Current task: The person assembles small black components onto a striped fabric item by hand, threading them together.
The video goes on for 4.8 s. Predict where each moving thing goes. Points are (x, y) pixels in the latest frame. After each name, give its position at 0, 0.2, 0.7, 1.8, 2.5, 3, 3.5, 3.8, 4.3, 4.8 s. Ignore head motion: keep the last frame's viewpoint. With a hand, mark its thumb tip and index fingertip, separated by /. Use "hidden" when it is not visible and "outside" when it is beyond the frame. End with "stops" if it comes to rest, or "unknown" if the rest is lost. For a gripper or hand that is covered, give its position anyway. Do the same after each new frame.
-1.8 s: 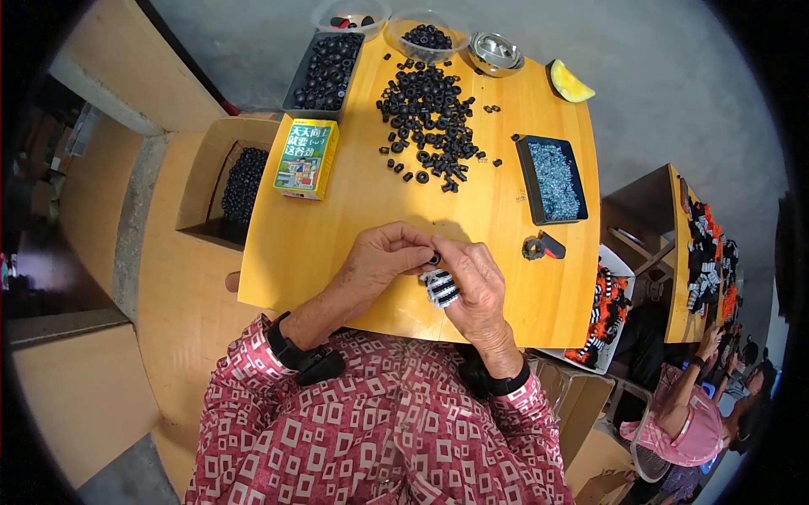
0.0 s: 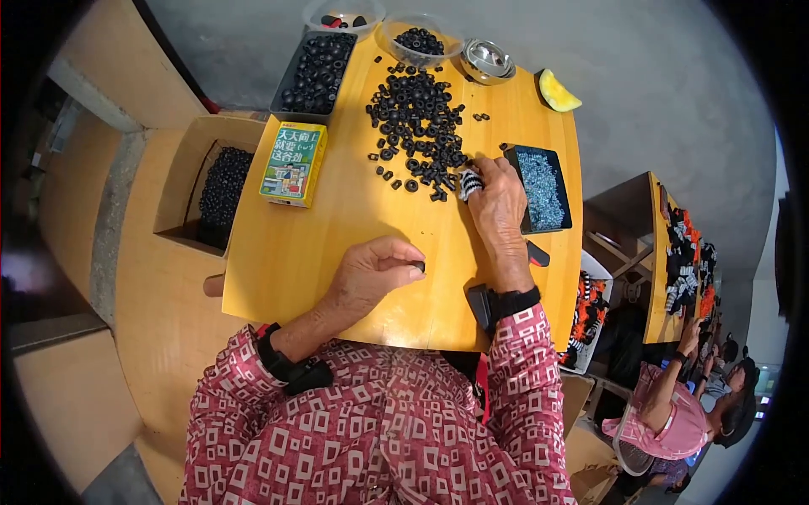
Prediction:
round black plastic cord-lock housing: (418, 266) (414, 261) (421, 265) (430, 273) (432, 276) (431, 276) (433, 280) (430, 280) (431, 282) (424, 274)
left hand: (414, 278)/(418, 267) (410, 269)/(413, 253) (414, 274)/(419, 257) (419, 275)/(427, 261) (421, 280)/(429, 266) (420, 276)/(428, 265) (422, 280)/(428, 270) (421, 280)/(427, 271) (422, 274)/(432, 278) (419, 278)/(425, 269)
right hand: (480, 182)/(479, 162) (476, 184)/(475, 167) (456, 265)/(453, 251) (448, 299)/(449, 279) (442, 298)/(440, 276) (438, 304)/(439, 282) (435, 298)/(445, 278) (435, 300)/(440, 282) (435, 304)/(441, 278) (432, 299)/(436, 271)

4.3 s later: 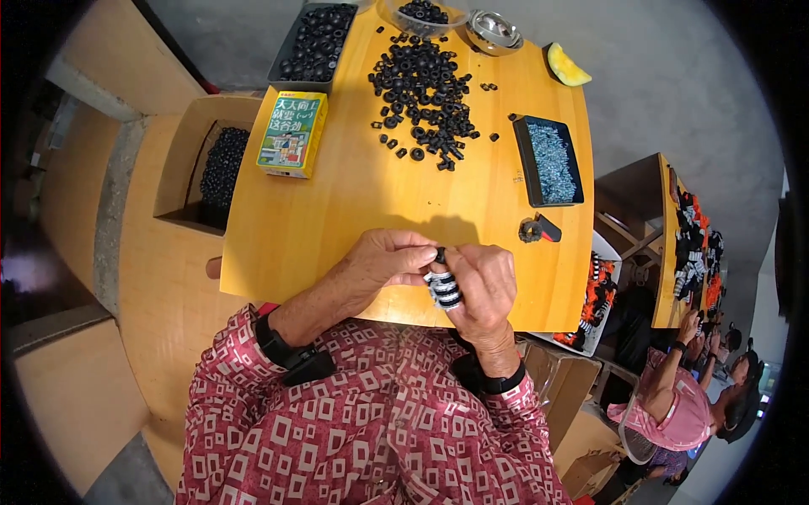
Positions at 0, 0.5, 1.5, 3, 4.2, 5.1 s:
round black plastic cord-lock housing: (440, 255) (433, 246) (431, 243) (427, 242) (414, 232) (431, 239)
small black plastic plunger: (475, 135) (475, 135) hidden hidden hidden (436, 259)
left hand: (431, 246)/(440, 251) (427, 251)/(433, 242) (425, 246)/(431, 236) (423, 244)/(427, 231) (408, 237)/(412, 218) (424, 243)/(428, 226)
right hand: (445, 278)/(451, 251) (441, 274)/(446, 243) (483, 154)/(479, 126) (465, 235)/(472, 219) (423, 269)/(438, 250) (443, 272)/(449, 255)

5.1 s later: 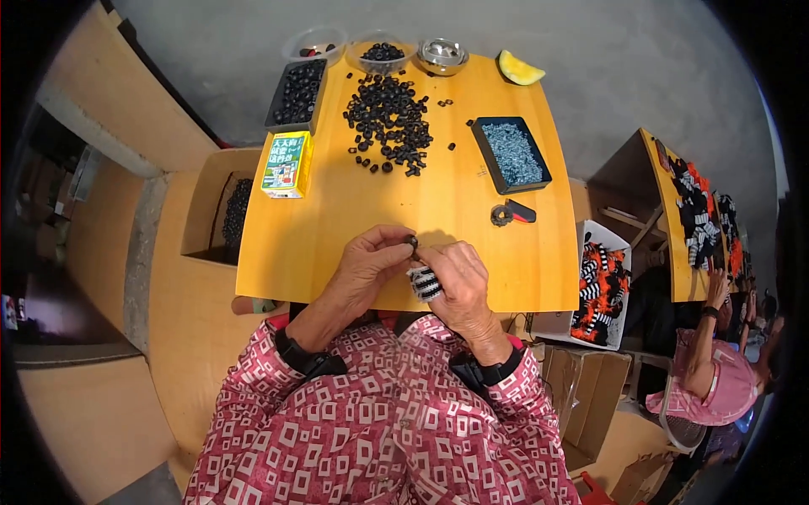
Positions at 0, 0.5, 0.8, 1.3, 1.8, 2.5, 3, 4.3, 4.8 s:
round black plastic cord-lock housing: (411, 241) (419, 252) (428, 259) (432, 261) (432, 270) (429, 266) hidden hidden (439, 260)
small black plastic plunger: (415, 256) (430, 261) (443, 259) (439, 260) hidden hidden hidden hidden hidden
left hand: (404, 245)/(407, 231) (411, 257)/(417, 241) (419, 262)/(428, 247) (425, 266)/(432, 257) (427, 276)/(435, 265) (424, 269)/(429, 259) (427, 271)/(435, 267) (427, 270)/(434, 273) (430, 263)/(436, 269)
right hand: (424, 269)/(423, 249) (428, 270)/(436, 257) (439, 273)/(451, 254) (445, 276)/(446, 257) (451, 286)/(442, 265) (435, 282)/(438, 259) (434, 284)/(434, 257) (442, 280)/(442, 256) (438, 274)/(446, 260)

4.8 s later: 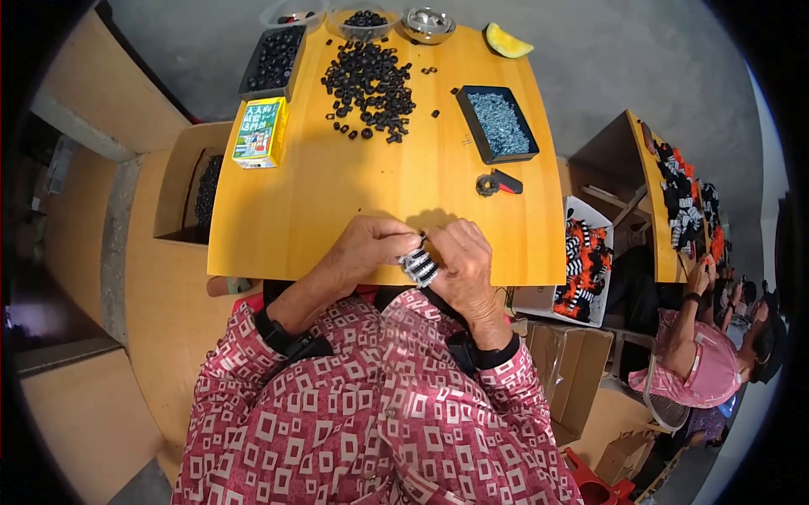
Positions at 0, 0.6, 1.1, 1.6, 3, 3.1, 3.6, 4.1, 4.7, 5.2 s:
round black plastic cord-lock housing: (422, 236) (421, 241) (416, 243) (419, 245) (425, 237) (422, 238) (413, 235) (403, 232) (409, 215) (403, 216)
left hand: (413, 240)/(418, 245) (413, 246)/(419, 241) (407, 241)/(414, 240) (414, 242)/(418, 242) (414, 237)/(419, 237) (414, 244)/(418, 244) (413, 231)/(420, 232) (397, 233)/(405, 229) (406, 221)/(414, 214) (400, 219)/(410, 216)
right hand: (421, 251)/(430, 235) (419, 253)/(426, 224) (423, 258)/(418, 227) (417, 256)/(422, 226) (429, 251)/(431, 227) (426, 251)/(429, 227) (419, 251)/(428, 230) (477, 258)/(486, 241) (469, 232)/(471, 209) (473, 162)/(471, 152)

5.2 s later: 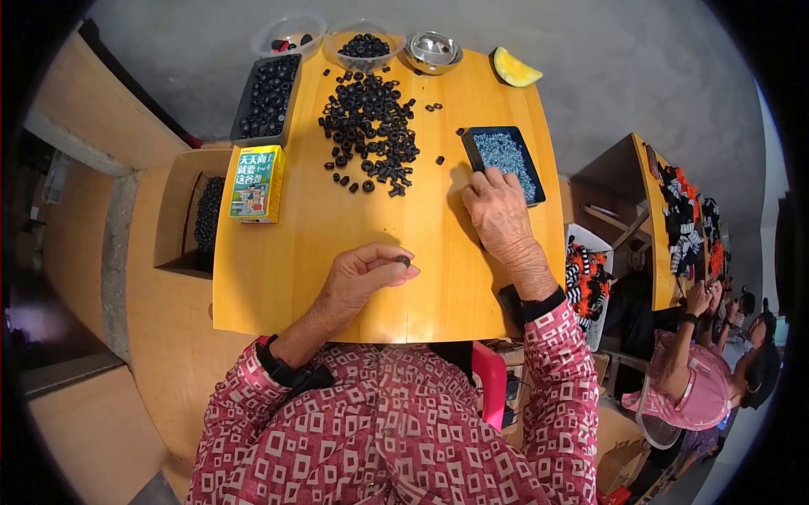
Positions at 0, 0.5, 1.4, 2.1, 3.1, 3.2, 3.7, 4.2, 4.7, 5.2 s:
right hand: (474, 201)/(472, 190) (473, 200)/(471, 193) (509, 219)/(504, 200) (518, 179)/(509, 161) (483, 180)/(479, 165) (482, 180)/(479, 163) (481, 181)/(474, 163) (436, 165)/(433, 153) (432, 237)/(430, 224) (426, 274)/(415, 255)

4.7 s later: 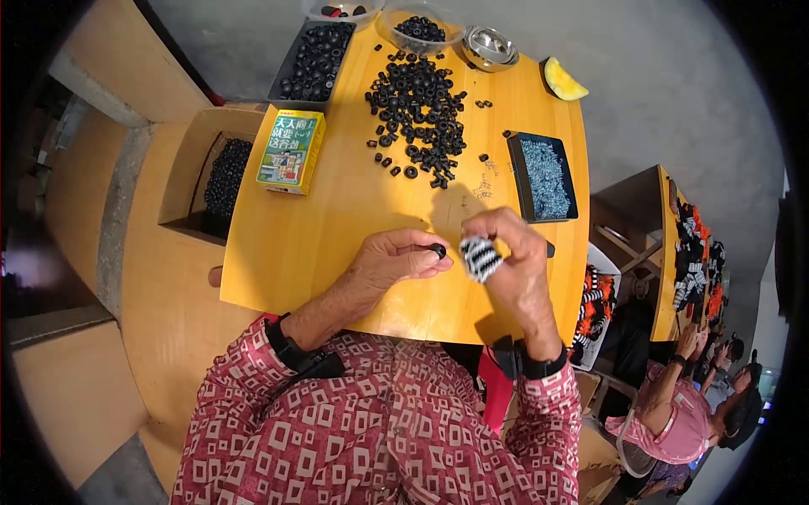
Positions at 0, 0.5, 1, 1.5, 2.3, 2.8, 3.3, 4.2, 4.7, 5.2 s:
round black plastic cord-lock housing: (439, 251) (441, 261) (441, 262) (438, 259) (437, 248) (431, 236) stops
small black plastic plunger: hidden hidden hidden hidden hidden (449, 211) (448, 223) (445, 247) (438, 247) (446, 245)
left hand: (432, 256)/(442, 245) (434, 267)/(442, 255) (434, 263)/(444, 256) (433, 262)/(443, 256) (430, 249)/(439, 244) (423, 237)/(432, 231) (425, 246)/(435, 235) stops
right hand: (472, 240)/(473, 226) (458, 276)/(453, 255) (454, 278)/(455, 259) (450, 286)/(447, 260) (448, 196)/(441, 177) (454, 227)/(458, 208) (454, 257)/(445, 233) (441, 260)/(445, 239) (435, 264)/(442, 240) (444, 264)/(450, 243)

